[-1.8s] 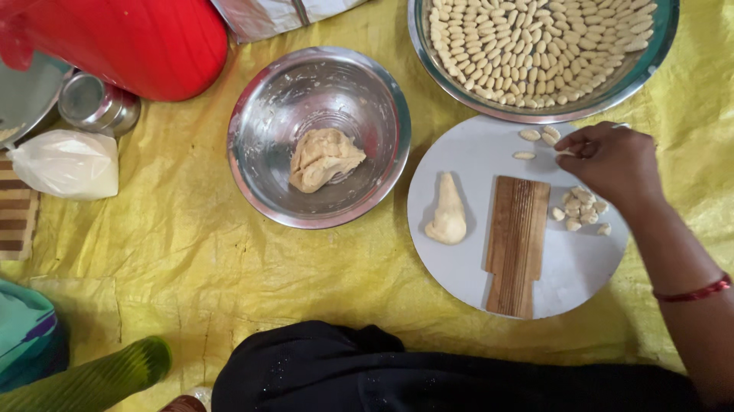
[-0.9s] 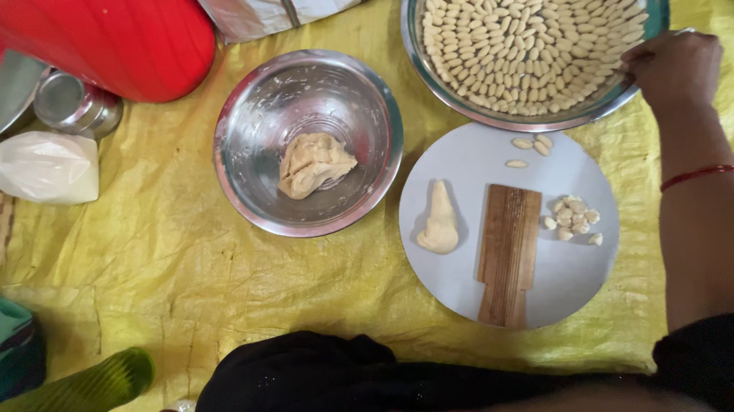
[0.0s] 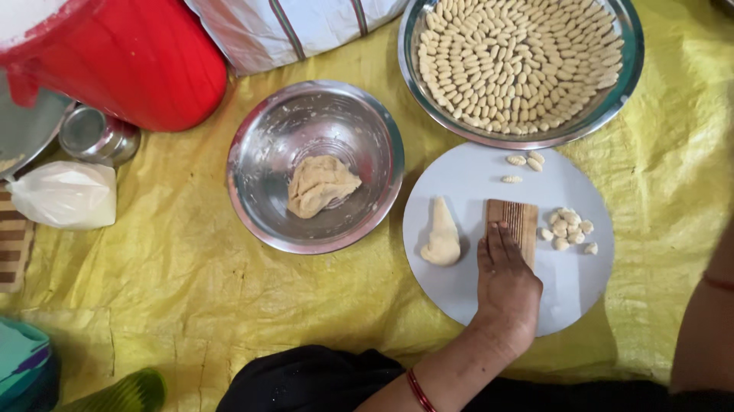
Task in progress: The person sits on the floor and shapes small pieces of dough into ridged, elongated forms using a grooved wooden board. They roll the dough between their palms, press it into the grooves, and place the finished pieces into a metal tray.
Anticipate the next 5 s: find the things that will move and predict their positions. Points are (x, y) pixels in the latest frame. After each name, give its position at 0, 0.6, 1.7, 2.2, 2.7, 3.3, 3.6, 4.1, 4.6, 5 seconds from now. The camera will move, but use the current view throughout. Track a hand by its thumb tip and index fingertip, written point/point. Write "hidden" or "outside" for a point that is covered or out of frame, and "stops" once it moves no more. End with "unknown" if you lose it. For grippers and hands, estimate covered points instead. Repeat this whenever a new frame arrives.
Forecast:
ridged oval dough piece: (537, 157) hidden (544, 157) (607, 93) stops
ridged oval dough piece: (534, 165) (534, 165) (534, 165) (534, 165) (534, 165) (538, 172) (605, 106) (614, 104) (608, 94) (608, 94)
ridged oval dough piece: (516, 160) (516, 160) (516, 160) (516, 160) (516, 160) (516, 160) (516, 160) (516, 160) (515, 159) (549, 138)
left hand: (511, 299)/(505, 257) (514, 297)/(511, 248) (511, 310)/(507, 258) (511, 308)/(507, 262) (511, 307)/(507, 265) (514, 315)/(510, 261) (518, 308)/(512, 262) (515, 316)/(509, 269) (520, 307)/(512, 257) (515, 309)/(510, 260)
right hand: (609, 118)/(616, 116) (536, 157)/(543, 149) (565, 154)/(561, 148) (620, 94)/(629, 90) (633, 83)/(635, 75) (541, 173)/(546, 166) (621, 109)/(628, 99) (619, 98)/(628, 89) (515, 164)/(527, 153) (584, 125)/(590, 118)

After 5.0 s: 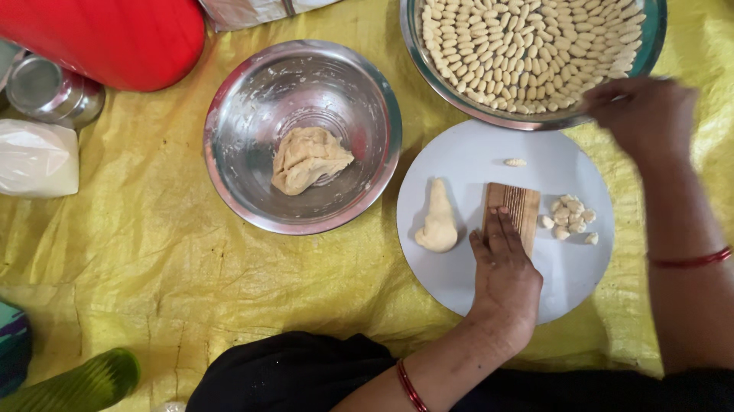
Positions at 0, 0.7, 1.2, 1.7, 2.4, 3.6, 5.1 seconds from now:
ridged oval dough piece: (552, 119) (606, 85) hidden hidden hidden hidden hidden
ridged oval dough piece: (515, 162) (515, 162) (515, 162) (543, 139) (580, 100) (590, 103) (597, 95)
right hand: (587, 106)/(593, 99) (613, 84)/(615, 81) (587, 101)/(587, 98) (546, 141)/(549, 131) (593, 92)/(599, 86) (643, 67)/(632, 61) (606, 94)/(619, 85)

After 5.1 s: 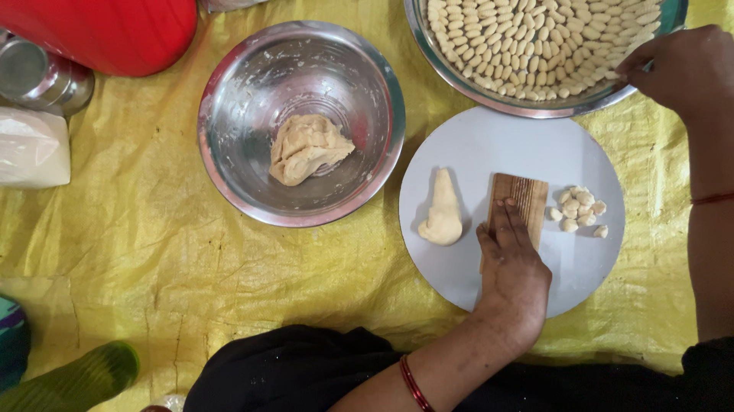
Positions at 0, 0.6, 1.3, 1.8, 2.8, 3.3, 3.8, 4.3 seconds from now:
left hand: (513, 296)/(509, 252) (514, 297)/(509, 249) (509, 288)/(508, 243) (512, 279)/(511, 230) (511, 291)/(511, 233) (511, 293)/(514, 231) (515, 290)/(515, 232) (518, 294)/(515, 238)
right hand: (623, 74)/(637, 64) (624, 81)/(635, 73) (667, 78)/(655, 81) (632, 60)/(625, 57) (623, 75)/(642, 67) (667, 58)/(676, 49) (656, 62)/(666, 53) (628, 72)/(640, 62)

